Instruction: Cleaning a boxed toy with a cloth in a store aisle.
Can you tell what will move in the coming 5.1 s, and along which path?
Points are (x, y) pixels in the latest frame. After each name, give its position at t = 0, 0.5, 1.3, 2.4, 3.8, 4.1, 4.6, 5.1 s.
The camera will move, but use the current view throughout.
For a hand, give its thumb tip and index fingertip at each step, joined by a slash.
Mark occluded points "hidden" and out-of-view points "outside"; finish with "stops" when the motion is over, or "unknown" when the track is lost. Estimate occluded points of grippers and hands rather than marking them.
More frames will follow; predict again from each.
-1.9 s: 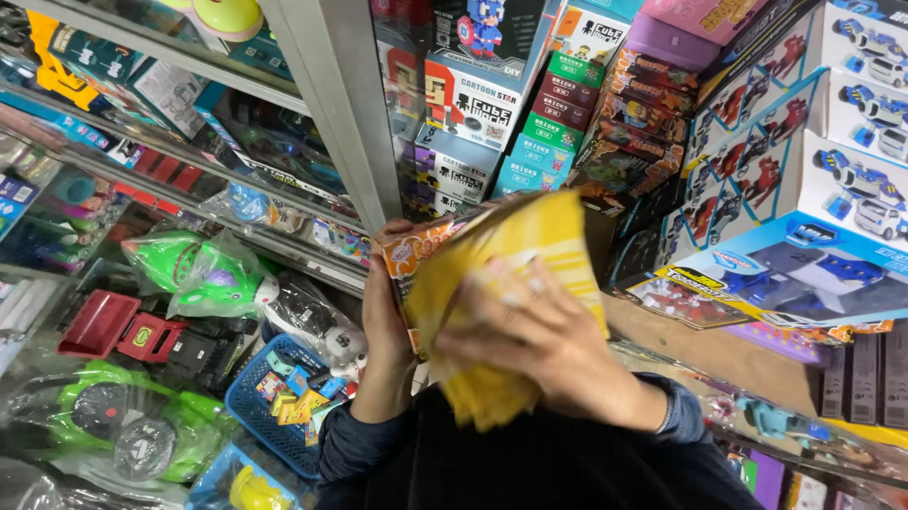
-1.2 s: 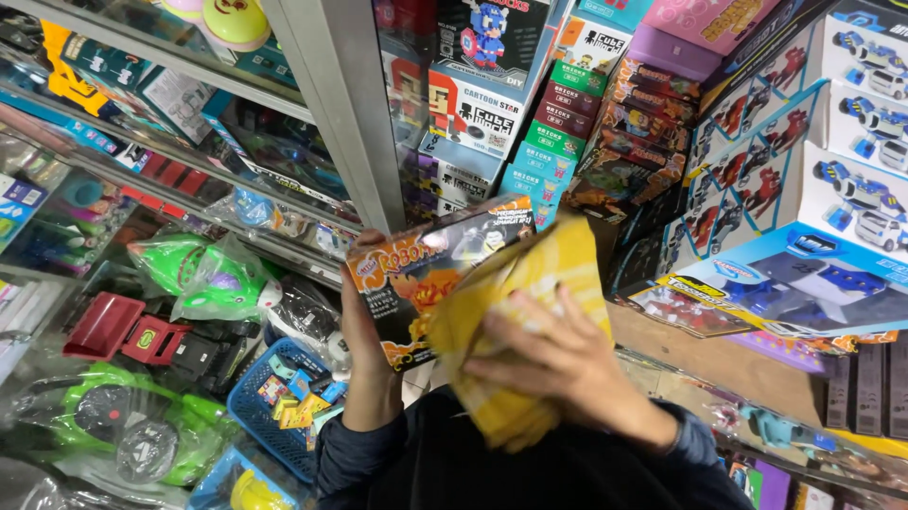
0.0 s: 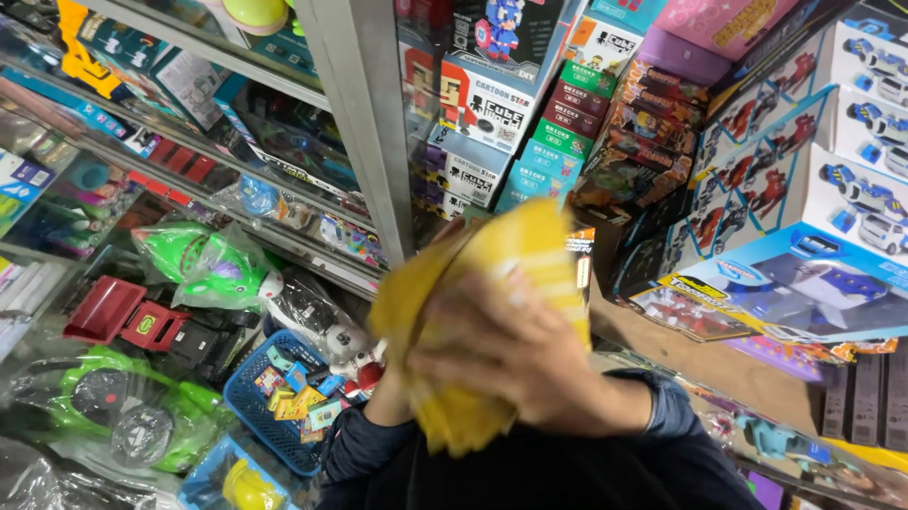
yellow striped cloth: (480, 319) (524, 307) (534, 326) (513, 304) (561, 299) (571, 292) (509, 297) (550, 301)
black and orange Roboman toy box: (579, 262) (420, 300) (459, 274) hidden (455, 273) (471, 287) (460, 286) (451, 285)
left hand: (420, 275)/(451, 248) (389, 268)/(435, 226) (360, 258)/(402, 206) (426, 281)/(452, 248) (356, 264)/(395, 232) (378, 270)/(424, 234) (426, 280)/(450, 259) (358, 268)/(401, 236)
right hand: (489, 387)/(424, 361) (498, 346)/(453, 326) (533, 363)/(491, 343) (482, 350)/(430, 327) (552, 331)/(512, 308) (548, 345)/(523, 296) (484, 361)/(446, 310) (523, 330)/(489, 305)

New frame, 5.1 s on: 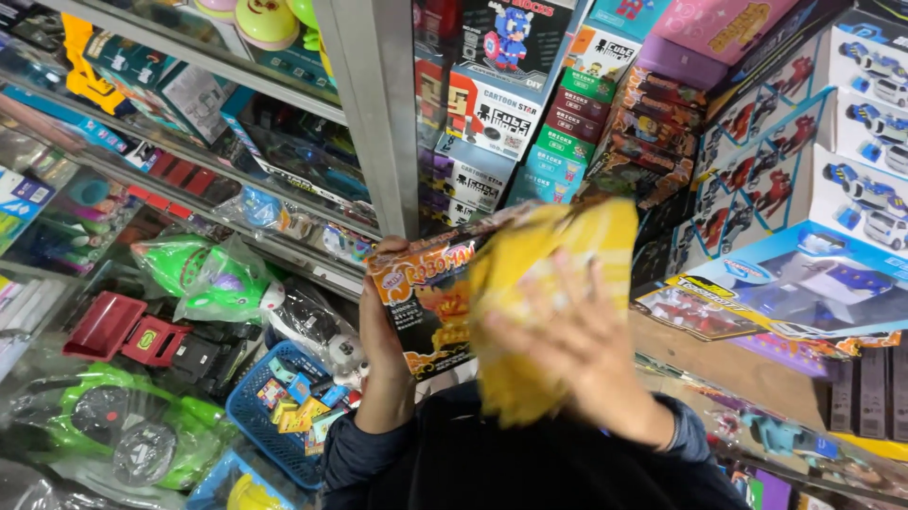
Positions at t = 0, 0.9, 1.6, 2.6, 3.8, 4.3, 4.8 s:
yellow striped cloth: (553, 305) (613, 298) (678, 331) (673, 357) (663, 341) (663, 337) (658, 345)
black and orange Roboman toy box: (454, 290) (513, 284) (598, 299) (646, 234) (654, 179) (653, 174) (664, 169)
left hand: (362, 276)/(403, 243) (429, 286)/(468, 235) (550, 310)/(561, 235) (621, 241)/(621, 187) (614, 186)/(620, 135) (613, 180)/(623, 130) (620, 184)/(629, 125)
right hand: (527, 333)/(493, 310) (592, 334)/(610, 288) (661, 347)/(685, 312) (677, 363)/(671, 341) (668, 357)/(666, 326) (667, 353)/(661, 318) (666, 360)/(660, 350)

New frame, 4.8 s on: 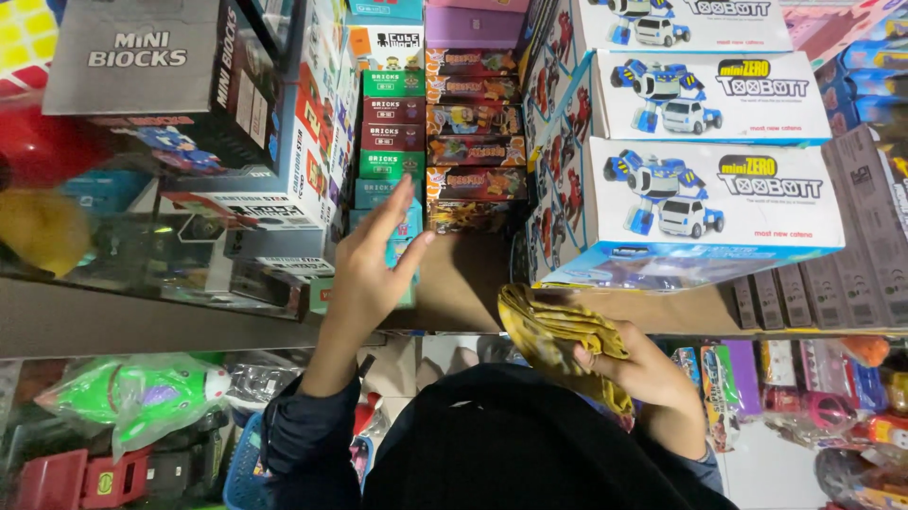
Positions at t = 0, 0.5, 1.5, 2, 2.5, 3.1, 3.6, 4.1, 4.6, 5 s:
yellow striped cloth: (563, 340) (620, 382) (801, 294) (817, 311) (810, 364) (790, 404) (721, 428) (576, 377) (497, 332) (493, 276)
Roboman toy box with green figure: hidden hidden (780, 185) (808, 193) (795, 239) (793, 298) (643, 369) (413, 385) (368, 395) (397, 406)
left hand: (431, 234)/(404, 175) (554, 414)/(561, 327) (743, 270)/(723, 243) (777, 314)/(745, 248) (752, 329)/(719, 265) (730, 352)/(723, 313) (543, 376)/(530, 338) (356, 397)/(293, 345) (318, 412)/(258, 365) (341, 413)/(292, 366)
right hand: (574, 355)/(568, 343) (633, 390)/(625, 364) (799, 301)/(805, 285) (813, 316)/(822, 289) (817, 360)/(830, 332) (809, 408)/(818, 377) (720, 440)/(712, 396) (587, 394)/(579, 354) (503, 381)/(490, 363) (521, 322)/(504, 292)

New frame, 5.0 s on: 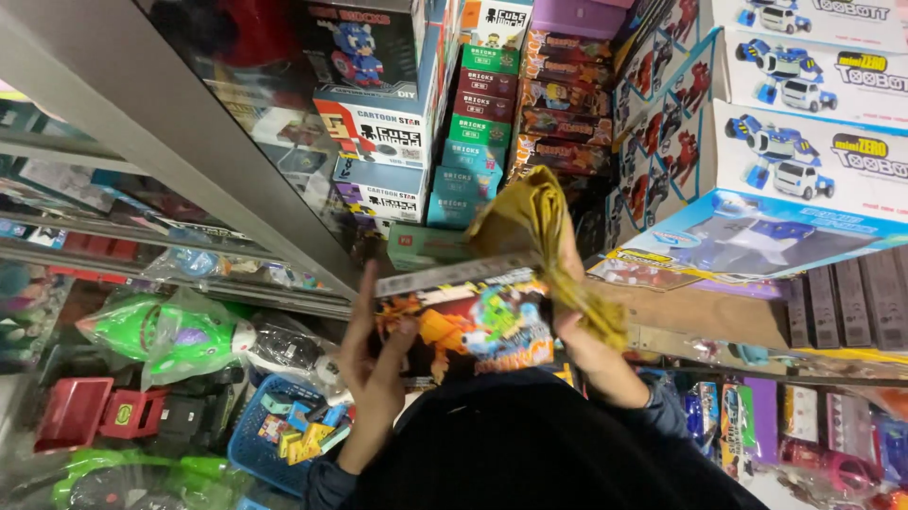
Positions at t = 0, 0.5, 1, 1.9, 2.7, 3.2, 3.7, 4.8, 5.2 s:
yellow striped cloth: (549, 248) (561, 244) (554, 297) (558, 276) (546, 303) (544, 312) (562, 288) (541, 279) (531, 315)
Roboman toy box with green figure: (465, 323) (480, 329) (448, 308) (464, 327) (437, 310) (425, 311) (447, 317) (456, 323) (412, 281)
left hand: (408, 324)/(372, 273) (423, 326)/(389, 270) (391, 317)/(348, 268) (409, 326)/(370, 273) (383, 320)/(335, 272) (369, 325)/(324, 277) (385, 325)/(343, 277) (448, 364)/(381, 280) (415, 344)/(321, 244)
right hand: (569, 295)/(554, 267) (563, 300)/(584, 258) (553, 355)/(544, 306) (560, 332)/(558, 292) (546, 364)/(537, 304) (545, 369)/(536, 314) (553, 347)/(555, 297) (541, 343)/(528, 304) (520, 344)/(514, 251)

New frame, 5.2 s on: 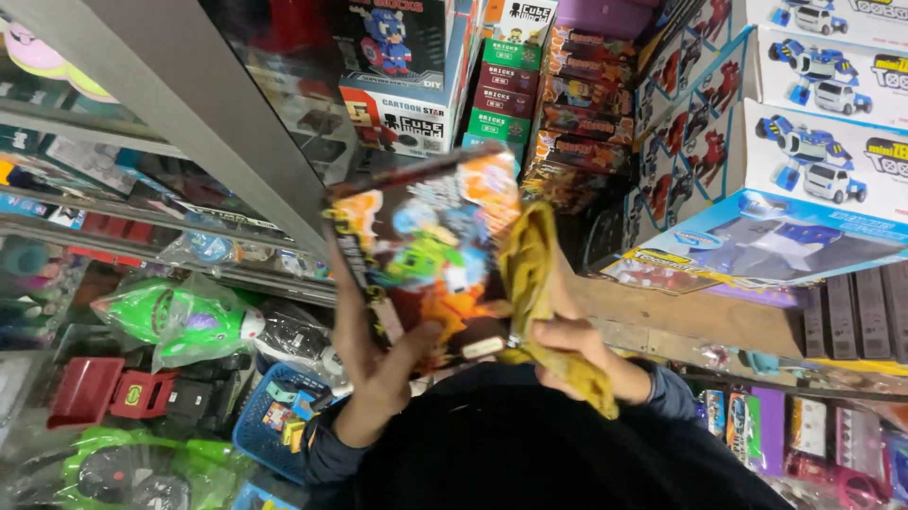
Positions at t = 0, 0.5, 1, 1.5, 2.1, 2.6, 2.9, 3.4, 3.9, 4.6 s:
yellow striped cloth: (543, 305) (582, 280) (598, 259) (590, 266) (590, 267) (587, 275) (588, 267) (568, 291) (534, 342) (573, 293)
Roboman toy box with green figure: (428, 262) (476, 303) (504, 322) (499, 323) (499, 325) (493, 323) (498, 325) (481, 319) (433, 296) (482, 318)
left hand: (429, 326)/(339, 223) (461, 356)/(393, 252) (478, 369)/(425, 267) (480, 374)/(424, 277) (475, 371)/(421, 272) (471, 375)/(415, 282) (479, 370)/(423, 270) (468, 377)/(410, 276) (436, 354)/(356, 260) (469, 367)/(404, 271)
right hand: (532, 333)/(528, 240) (566, 342)/(579, 304) (587, 314)/(584, 256) (579, 305)/(587, 234) (550, 346)/(541, 251) (559, 344)/(559, 280) (563, 324)/(597, 226) (560, 341)/(578, 207) (528, 372)/(523, 266) (565, 339)/(562, 239)

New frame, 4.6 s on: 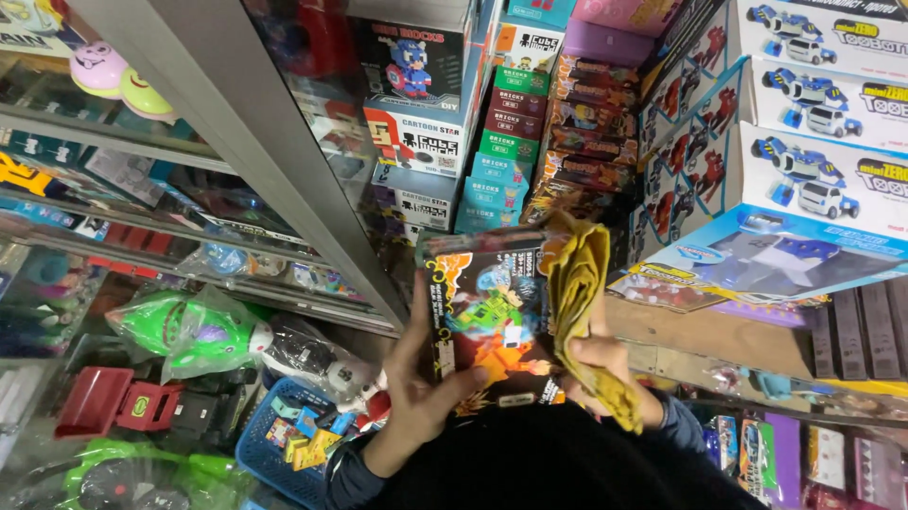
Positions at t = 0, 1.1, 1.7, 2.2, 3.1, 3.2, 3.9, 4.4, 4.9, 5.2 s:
yellow striped cloth: (582, 305) (582, 296) (574, 296) (574, 299) (567, 307) (543, 329) (591, 273) (581, 304) (560, 330) (567, 325)
Roboman toy box with green figure: (494, 323) (494, 321) (471, 287) (439, 307) (443, 314) (418, 298) (476, 333) (457, 318) (437, 304) (442, 308)
left hand: (479, 370)/(420, 274) (477, 373)/(428, 270) (449, 317)/(345, 250) (383, 320)/(348, 271) (416, 327)/(346, 278) (393, 323)/(319, 274) (445, 343)/(390, 280) (425, 338)/(363, 277) (403, 328)/(334, 265) (408, 332)/(335, 270)
right hand: (574, 348)/(572, 253) (556, 342)/(578, 260) (559, 341)/(583, 313) (574, 346)/(572, 323) (559, 368)/(552, 347) (536, 343)/(525, 279) (581, 323)/(574, 286) (580, 351)/(575, 339) (555, 385)/(554, 350) (550, 372)/(550, 343)

